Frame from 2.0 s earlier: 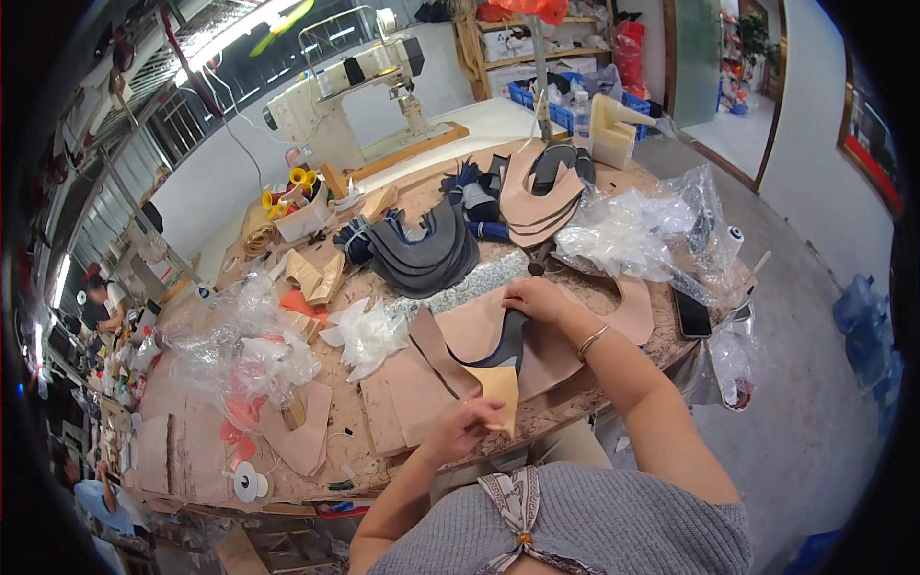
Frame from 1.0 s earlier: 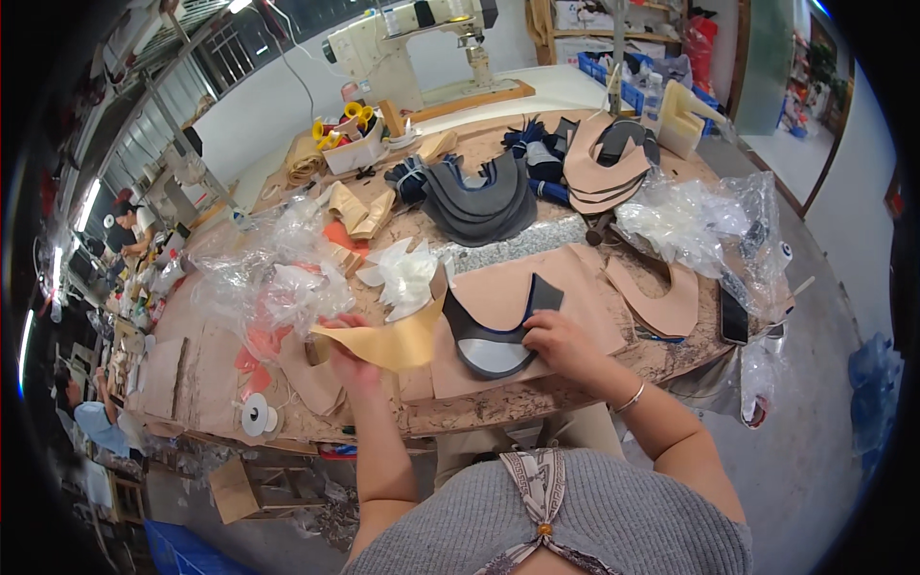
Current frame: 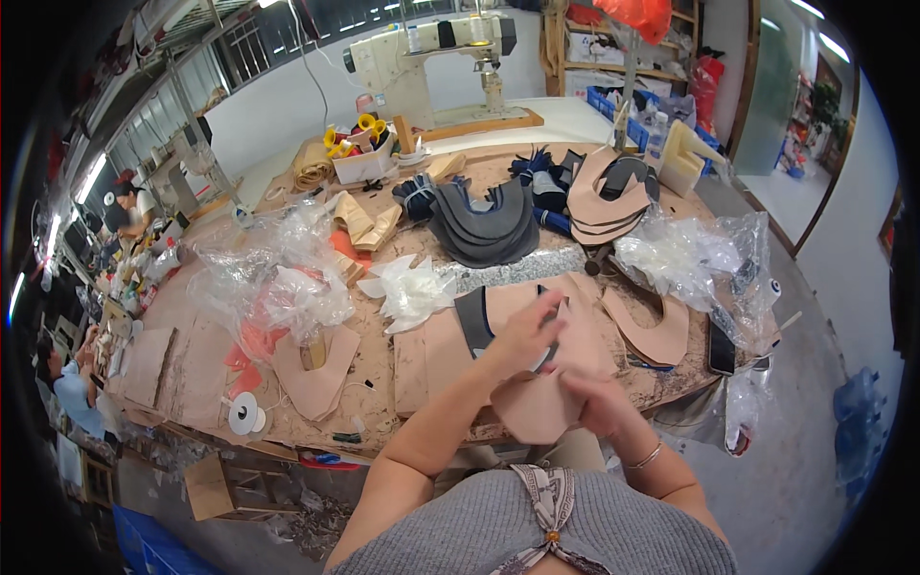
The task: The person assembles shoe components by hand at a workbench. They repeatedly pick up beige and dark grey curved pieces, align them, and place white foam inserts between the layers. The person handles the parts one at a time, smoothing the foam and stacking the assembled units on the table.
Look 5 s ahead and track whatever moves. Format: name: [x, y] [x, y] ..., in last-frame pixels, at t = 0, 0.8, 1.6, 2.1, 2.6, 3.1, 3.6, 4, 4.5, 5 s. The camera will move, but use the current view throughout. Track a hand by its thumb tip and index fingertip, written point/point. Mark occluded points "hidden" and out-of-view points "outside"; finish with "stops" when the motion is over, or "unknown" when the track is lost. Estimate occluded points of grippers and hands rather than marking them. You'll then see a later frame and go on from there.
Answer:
beige U-shaped piece: [540, 405] [516, 374] [514, 381] [505, 360] [508, 372] [509, 374] [508, 376] [498, 374] [487, 361] [489, 374]
left hand: [560, 328]/[557, 299] [499, 376]/[491, 361] [496, 385]/[478, 369] [554, 423]/[535, 369] [566, 421]/[547, 383] [576, 417]/[551, 382] [582, 417]/[554, 369] [577, 410]/[550, 366] [529, 417]/[504, 374] [480, 344]/[449, 310]
right hand: [574, 371]/[556, 358] [538, 354]/[537, 343] [533, 366]/[541, 344] [543, 340]/[548, 331] [539, 313]/[540, 312] [535, 316]/[541, 309] [544, 349]/[536, 331] [531, 335]/[528, 311] [517, 416]/[507, 373] [513, 418]/[499, 379]

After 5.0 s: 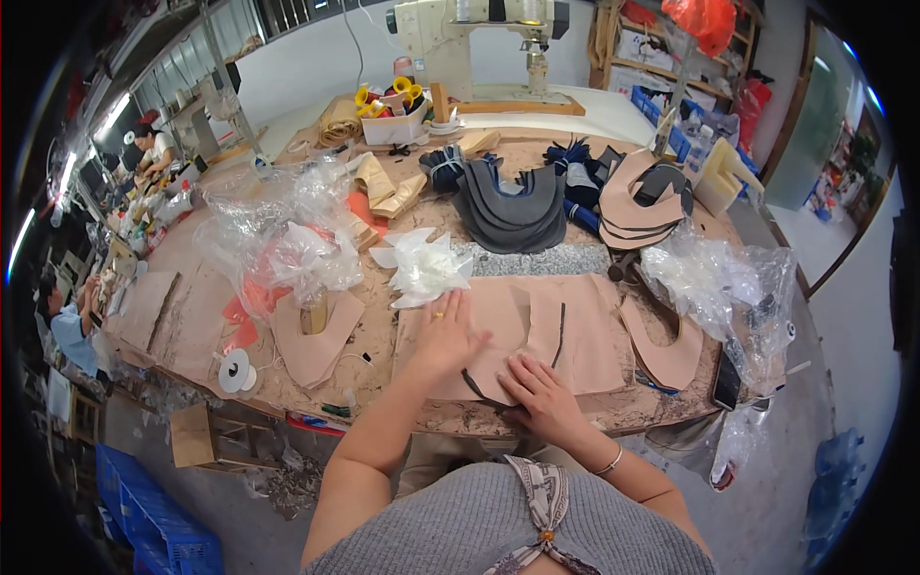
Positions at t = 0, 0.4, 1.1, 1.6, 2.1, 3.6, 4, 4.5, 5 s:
beige U-shaped piece: [492, 365] [477, 340] [505, 353] [492, 341] [635, 188] [630, 211] stops
dark grey U-shaped piece: [477, 391] [477, 391] [477, 391] [446, 358] [636, 174] hidden hidden hidden hidden
dark grey U-shaped piece: [512, 208] [512, 208] [512, 208] [512, 208] [512, 208] [503, 344] [519, 343] stops
bunch of white foam inserts: [424, 266] [424, 266] [424, 266] [424, 266] [424, 266] [424, 266] [420, 257] [409, 254] [418, 247]
left hand: [487, 333]/[461, 292] [533, 410]/[512, 352] [531, 403]/[524, 358] [517, 389]/[517, 367] [521, 341]/[518, 319] [407, 290]/[396, 276] [413, 286]/[405, 268] [425, 289]/[420, 270] [425, 286]/[420, 282]
right hand: [510, 414]/[502, 372] [528, 402]/[519, 368] [535, 329]/[534, 294] [513, 318]/[523, 285] [654, 199]/[651, 182] [513, 367]/[518, 346] [418, 290]/[420, 279] [438, 269]/[433, 267] [433, 277]/[429, 271]

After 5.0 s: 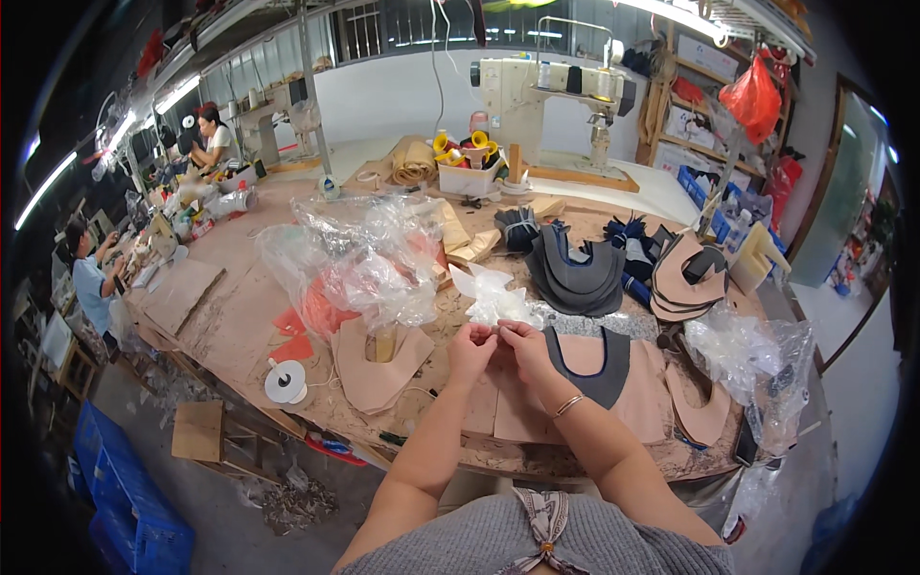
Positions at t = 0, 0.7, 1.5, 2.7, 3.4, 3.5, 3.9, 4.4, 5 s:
bunch of white foam inserts: [492, 298] [494, 298] [485, 303] [499, 288] [500, 287] [497, 297] [466, 311] [472, 316] [472, 316]
white foam insert: hidden hidden hidden hidden hidden [538, 328] [645, 349] [614, 431] [583, 405]
left hand: [492, 335]/[487, 330] [485, 337]/[482, 329] [486, 336]/[489, 327] [482, 339]/[478, 339] [481, 327]/[484, 331] [476, 327]/[476, 332] [494, 335]/[466, 308] [582, 435]/[589, 413] [564, 400]/[552, 388]
right hand: [502, 327]/[498, 321] [502, 330]/[499, 324] [527, 312]/[523, 308] [524, 318]/[520, 315] [537, 318]/[534, 315] [555, 318]/[552, 314] [656, 340]/[654, 334] [617, 409]/[607, 406] [594, 405]/[606, 393]

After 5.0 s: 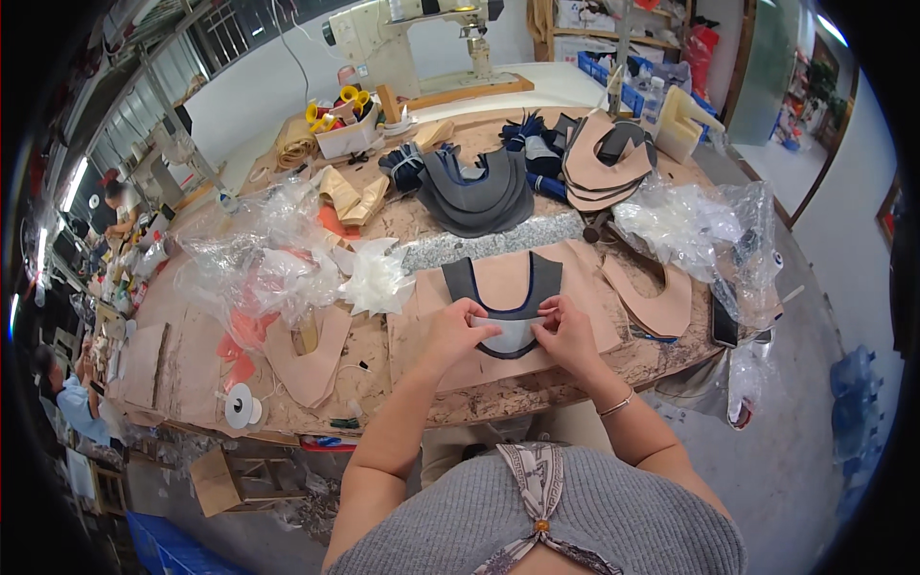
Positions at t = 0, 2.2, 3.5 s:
white foam insert: [506, 336] [505, 358] [505, 358]
beige U-shaped piece: [661, 312] [647, 304] [521, 332]
left hand: [497, 330]/[482, 321] [513, 401]/[493, 351] [503, 311]/[502, 288]
right hand: [534, 325]/[543, 309] [630, 317]/[639, 301] [556, 314]/[553, 312]

